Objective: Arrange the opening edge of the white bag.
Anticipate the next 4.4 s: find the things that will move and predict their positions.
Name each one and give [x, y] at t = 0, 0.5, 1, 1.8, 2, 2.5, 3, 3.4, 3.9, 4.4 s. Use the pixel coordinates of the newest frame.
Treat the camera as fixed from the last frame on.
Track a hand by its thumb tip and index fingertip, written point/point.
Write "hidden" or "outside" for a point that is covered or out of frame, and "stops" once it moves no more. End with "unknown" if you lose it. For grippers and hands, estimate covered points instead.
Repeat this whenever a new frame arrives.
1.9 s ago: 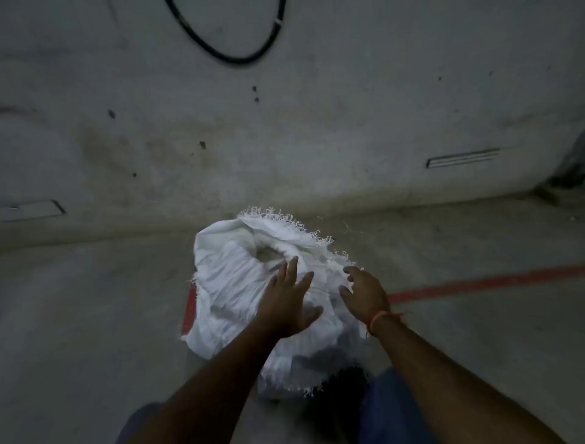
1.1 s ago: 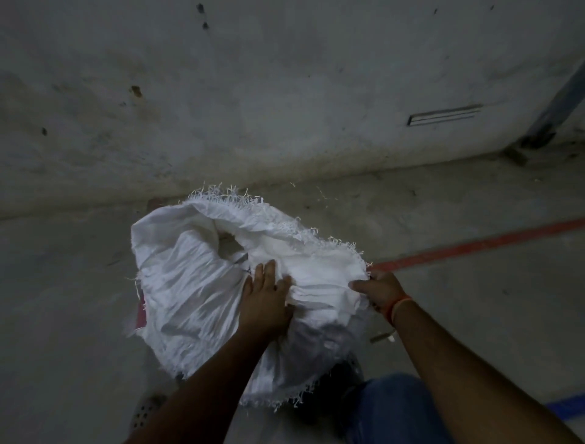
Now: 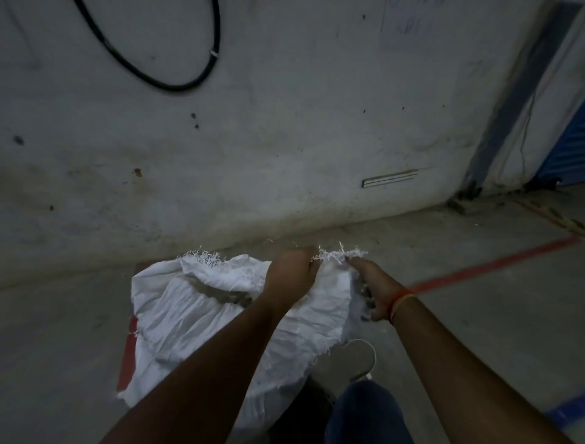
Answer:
white woven sack: [233, 330] [234, 338] [213, 348] [207, 353] [206, 360] [228, 357] [236, 333] [238, 332] [235, 345] [239, 318]
left hand: [317, 256]/[316, 256] [310, 267]/[314, 254] [343, 297]/[305, 258] [304, 284]/[284, 257] [274, 272]/[276, 263] [259, 265]/[234, 275] [249, 232]/[230, 248] [249, 210]/[246, 224] [287, 269]/[269, 242] [251, 215]/[234, 228]
right hand: [344, 261]/[346, 283] [343, 276]/[332, 281] [330, 246]/[322, 237] [310, 251]/[315, 255] [325, 257]/[326, 261] [321, 256]/[317, 249] [281, 247]/[285, 255] [328, 228]/[317, 226] [330, 218]/[328, 210] [321, 213]/[317, 211]

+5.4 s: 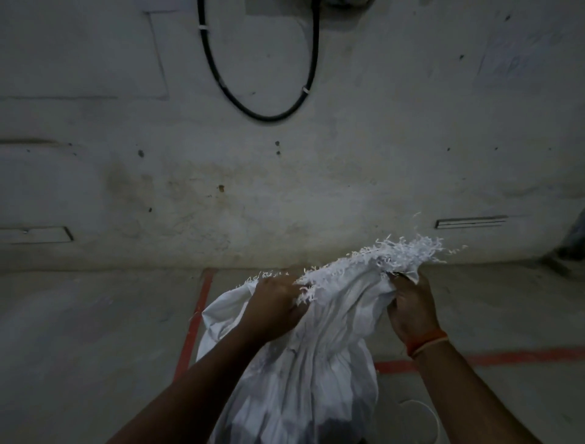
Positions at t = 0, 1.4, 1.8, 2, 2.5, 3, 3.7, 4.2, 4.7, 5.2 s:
white woven sack: [306, 352] [300, 339] [296, 341] [301, 342] [299, 348] [293, 323] [288, 326] [289, 329] [279, 333] [279, 326]
left hand: [313, 297]/[310, 292] [288, 287]/[290, 260] [274, 261]/[268, 255] [272, 288]/[278, 291] [303, 318]/[292, 316] [266, 247]/[264, 255] [245, 242]/[248, 243] [249, 298]/[258, 306] [215, 272]/[210, 276] [200, 229]/[197, 241]
right hand: [386, 278]/[388, 265] [337, 273]/[345, 271] [347, 272]/[353, 263] [346, 268]/[350, 259] [342, 267]/[350, 258] [336, 267]/[338, 255] [303, 271]/[311, 260] [307, 280]/[314, 271] [317, 289]/[326, 278] [317, 284]/[320, 275]

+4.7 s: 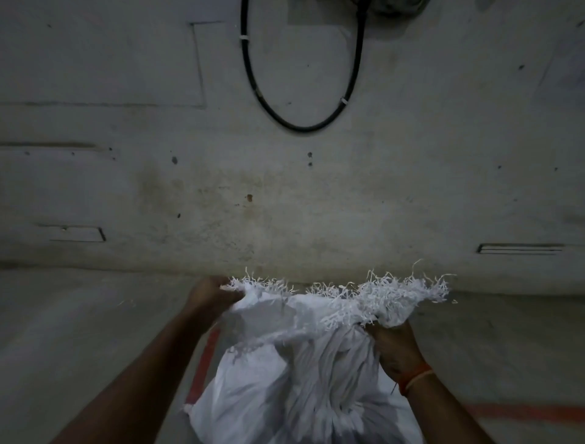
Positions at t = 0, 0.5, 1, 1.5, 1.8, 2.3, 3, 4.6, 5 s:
white woven sack: [311, 371] [312, 364] [316, 362] [317, 363] [319, 353] [314, 354] [323, 350] [311, 325] [312, 338]
left hand: [243, 294]/[238, 297] [231, 246]/[228, 259] [209, 248]/[211, 262] [298, 286]/[307, 245] [302, 272]/[306, 267] [318, 338]/[309, 301] [291, 342]/[289, 309] [340, 332]/[322, 288] [321, 313]/[309, 290]
right hand: [355, 322]/[364, 309] [355, 317]/[359, 306] [379, 310]/[387, 299] [372, 313]/[367, 301] [360, 295]/[370, 285] [343, 281]/[350, 272] [344, 282]/[347, 272] [316, 267]/[312, 262] [319, 333]/[343, 295]

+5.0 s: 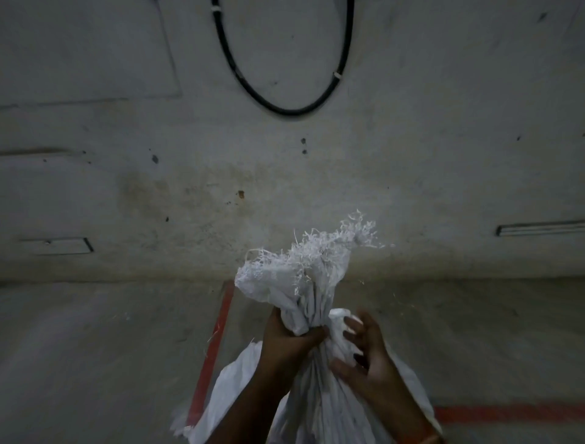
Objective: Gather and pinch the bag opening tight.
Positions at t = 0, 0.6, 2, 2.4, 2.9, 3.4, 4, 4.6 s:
white woven sack: [315, 366] [329, 380] [302, 378] [301, 383] [299, 385] [305, 383] [319, 384] [319, 396]
left hand: [325, 334]/[309, 303] [349, 305]/[334, 288] [356, 368]/[341, 346] [350, 358]/[337, 361] [347, 358]/[328, 345] [337, 340]/[318, 335] [342, 343]/[324, 334] [355, 430]/[314, 357]
right hand: [323, 367]/[352, 308] [329, 327]/[320, 319] [319, 332]/[343, 298] [323, 288]/[317, 240] [315, 285]/[310, 278] [327, 287]/[346, 254] [307, 381]/[310, 359] [316, 379]/[315, 370]

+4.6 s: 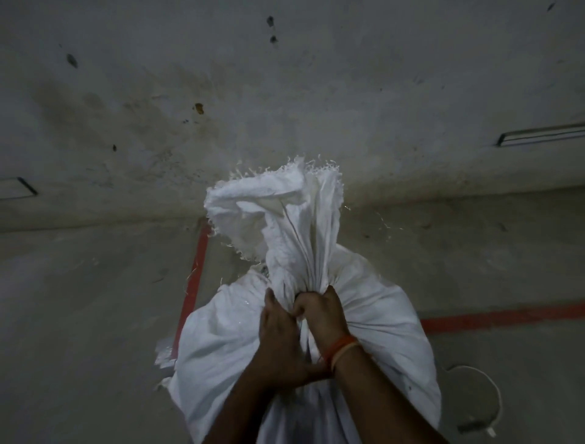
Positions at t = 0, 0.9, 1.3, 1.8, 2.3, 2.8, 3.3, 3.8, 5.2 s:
white woven sack: [302, 325] [296, 319] [298, 322] [294, 325] [299, 328] [300, 333] [298, 355] [298, 342] [298, 342]
white zip tie: [495, 385] [495, 385] [495, 385] [495, 385] [495, 385] [495, 385] [495, 385] [495, 385] [491, 286]
left hand: [341, 361]/[292, 286] [303, 303]/[287, 307] [308, 275]/[303, 288] [304, 278]/[293, 282] [305, 289]/[290, 300] [311, 311]/[283, 290] [386, 348]/[333, 286] [556, 424]/[527, 387] [519, 362]/[538, 383]
right hand: [294, 311]/[293, 301] [290, 322]/[300, 289] [307, 323]/[305, 289] [320, 292]/[310, 297] [312, 324]/[313, 290] [315, 336]/[316, 315] [398, 359]/[398, 310] [566, 419]/[564, 383] outside

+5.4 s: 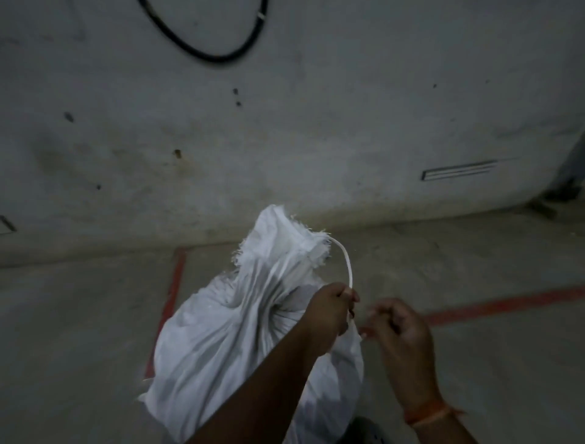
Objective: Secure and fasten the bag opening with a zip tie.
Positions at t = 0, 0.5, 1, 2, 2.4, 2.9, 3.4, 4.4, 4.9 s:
white woven sack: [256, 339] [253, 330] [261, 323] [260, 322] [260, 322] [256, 326] [249, 333] [248, 324] [248, 324]
white zip tie: [348, 264] [380, 258] [374, 270] [273, 289] [274, 302] [275, 321] [272, 328] [255, 332] [262, 321]
left hand: [345, 294]/[357, 305] [300, 290]/[279, 278] [277, 281]/[258, 282] [261, 279]/[252, 271] [256, 282]/[254, 289] [260, 290]/[244, 294] [217, 327]/[214, 305] [260, 326]/[269, 337] [248, 312]/[254, 311]
right hand: [367, 317]/[365, 318] [345, 300]/[335, 302] [349, 307]/[338, 303] [273, 281]/[271, 295] [262, 288]/[260, 292] [257, 323]/[258, 299] [258, 331]/[260, 324] [263, 334]/[252, 323] [268, 324]/[250, 322]

